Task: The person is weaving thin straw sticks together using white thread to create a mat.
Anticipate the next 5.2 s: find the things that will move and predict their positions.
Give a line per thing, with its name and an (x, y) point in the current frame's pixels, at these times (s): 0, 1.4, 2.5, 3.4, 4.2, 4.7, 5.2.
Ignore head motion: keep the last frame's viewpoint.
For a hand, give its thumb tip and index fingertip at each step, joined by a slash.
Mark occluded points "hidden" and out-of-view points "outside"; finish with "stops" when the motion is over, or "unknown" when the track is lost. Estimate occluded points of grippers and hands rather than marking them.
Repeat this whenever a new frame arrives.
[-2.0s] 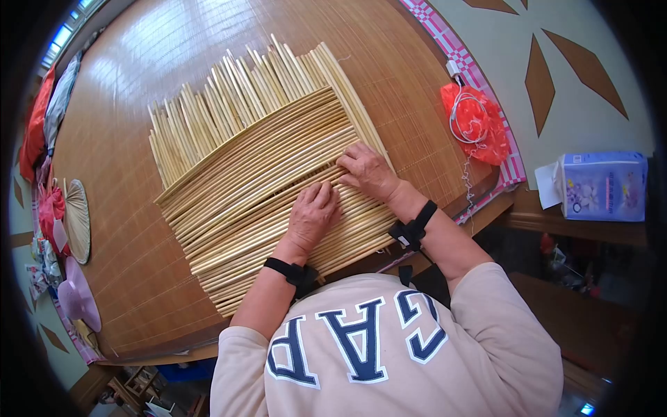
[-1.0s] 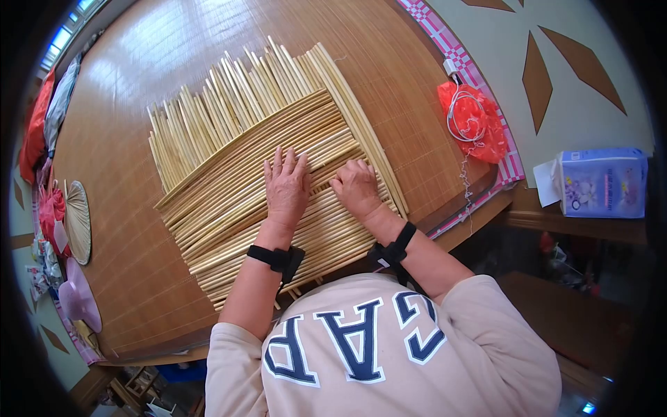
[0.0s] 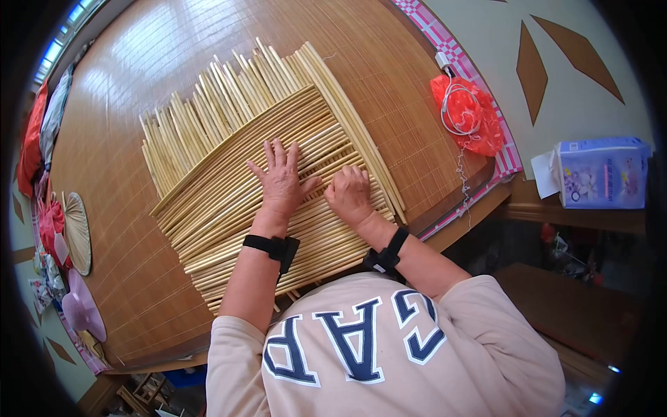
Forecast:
straw stick mat: (273, 195) (272, 196) (272, 195) (265, 198) (275, 202) (282, 203) (283, 206)
left hand: (313, 173)/(293, 141) (319, 187)/(295, 140) (313, 175)/(297, 141) (321, 179)/(316, 148) (311, 192)/(304, 158) (321, 196)/(308, 161) (319, 190)/(304, 158)
right hand: (331, 184)/(336, 182) (329, 184)/(335, 181) (330, 186)/(335, 182) (328, 184)/(334, 180) (368, 189)/(369, 179) (337, 246)/(342, 209) (383, 211)/(385, 197)

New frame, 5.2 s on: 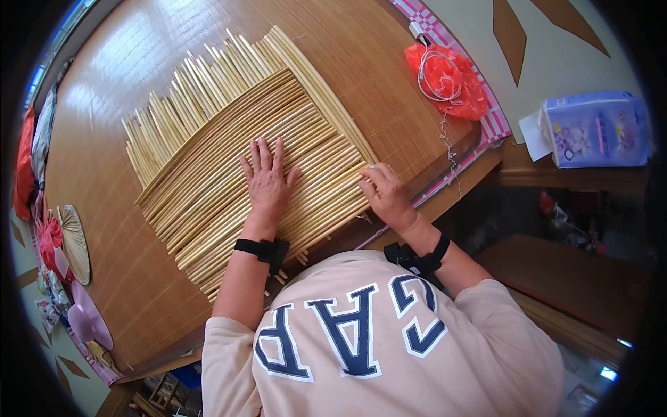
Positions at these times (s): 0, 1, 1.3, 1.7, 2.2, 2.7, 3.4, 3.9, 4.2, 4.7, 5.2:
left hand: (297, 166)/(278, 136) (305, 169)/(284, 134) (305, 169)/(286, 136) (306, 174)/(284, 136) (300, 172)/(284, 134) (297, 166)/(284, 131) (304, 180)/(286, 138) (301, 174)/(286, 136) (301, 174)/(285, 139) (267, 183)/(246, 156) (309, 181)/(287, 144)
right hand: (362, 179)/(363, 166) (321, 177)/(322, 168) (317, 176)/(323, 171) (313, 173)/(322, 173) (315, 176)/(322, 178) (317, 178)/(324, 179) (316, 177)/(323, 178) (319, 177)/(324, 179) (318, 177)/(324, 179) (336, 172)/(338, 165) (326, 200)/(326, 170)

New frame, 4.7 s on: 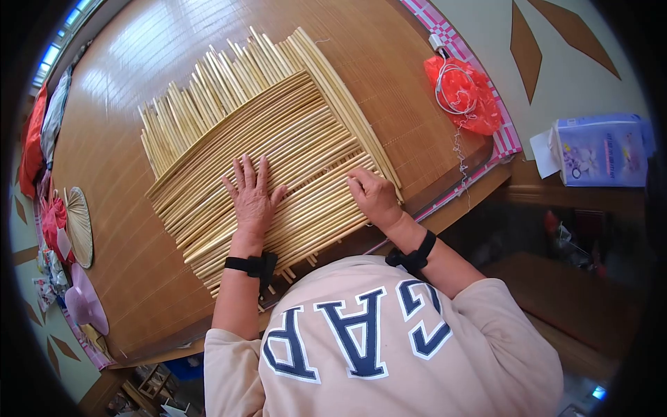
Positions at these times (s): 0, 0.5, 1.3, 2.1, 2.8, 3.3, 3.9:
left hand: (282, 183)/(263, 155) (324, 184)/(305, 146) (319, 181)/(304, 143) (314, 174)/(301, 142) (313, 171)/(301, 139) (324, 185)/(309, 145) (326, 186)/(310, 145)
right hand: (352, 177)/(354, 171) (340, 205)/(342, 175) (334, 208)/(337, 178) (330, 204)/(334, 179) unknown

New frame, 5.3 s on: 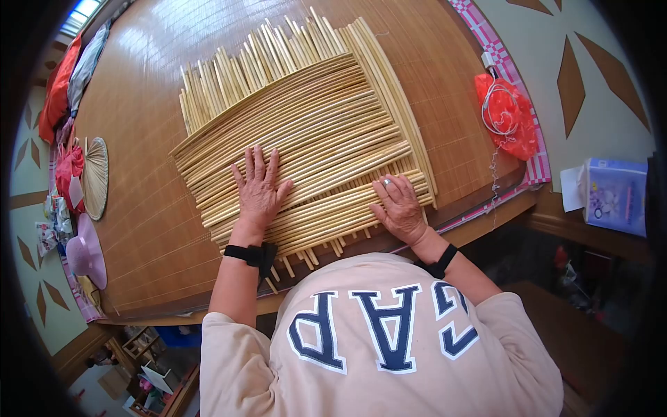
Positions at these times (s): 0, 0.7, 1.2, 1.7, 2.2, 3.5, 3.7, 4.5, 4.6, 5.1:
left hand: (288, 178)/(274, 148) (301, 180)/(288, 150) (316, 217)/(319, 197) (317, 225)/(321, 205) stops
right hand: (374, 203)/(376, 181) (372, 202)/(376, 179) (327, 218)/(317, 186) (315, 227)/(307, 190) (309, 224)/(303, 185) (303, 222)/(297, 185) (301, 221)/(296, 182) (295, 176)/(288, 142) stops

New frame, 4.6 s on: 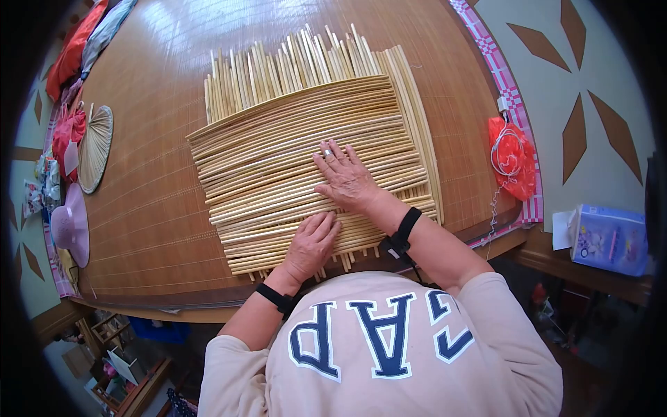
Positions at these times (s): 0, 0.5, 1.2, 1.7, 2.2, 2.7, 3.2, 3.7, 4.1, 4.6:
right hand: (316, 185)/(315, 151) (317, 189)/(316, 152) (298, 190)/(291, 180) (291, 178)/(292, 178) (289, 176)/(289, 175) (292, 180)/(292, 178) (297, 179)/(296, 177) (295, 187)/(296, 176) (299, 186)/(299, 181) (357, 179)/(360, 173)

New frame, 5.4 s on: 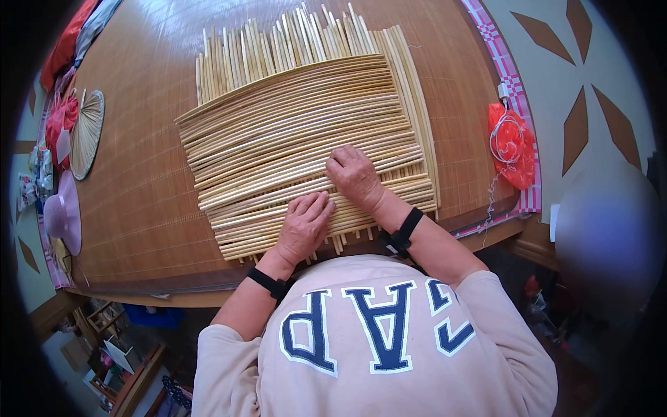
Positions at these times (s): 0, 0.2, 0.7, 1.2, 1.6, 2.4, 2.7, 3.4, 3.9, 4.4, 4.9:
straw stick mat: (304, 150) (304, 151) (298, 152) (298, 153) (299, 154) (299, 152) (305, 151) (309, 149) (309, 149) (317, 150) (333, 152)
left hand: (323, 219)/(333, 200) (323, 219)/(333, 199) (321, 219)/(332, 200) (322, 220)/(332, 202) (322, 220)/(328, 209) (251, 204)/(253, 191) (285, 190)/(287, 166) (307, 181)/(291, 140) (309, 178)/(293, 140) (311, 186)/(294, 142) (323, 186)/(314, 141)
right hand: (332, 168)/(333, 165) (330, 171)/(332, 166) (302, 174)/(314, 161) (298, 170)/(307, 154) (290, 178)/(293, 175) (332, 201)/(324, 186) (337, 229)/(327, 196) (331, 231)/(323, 193) unknown

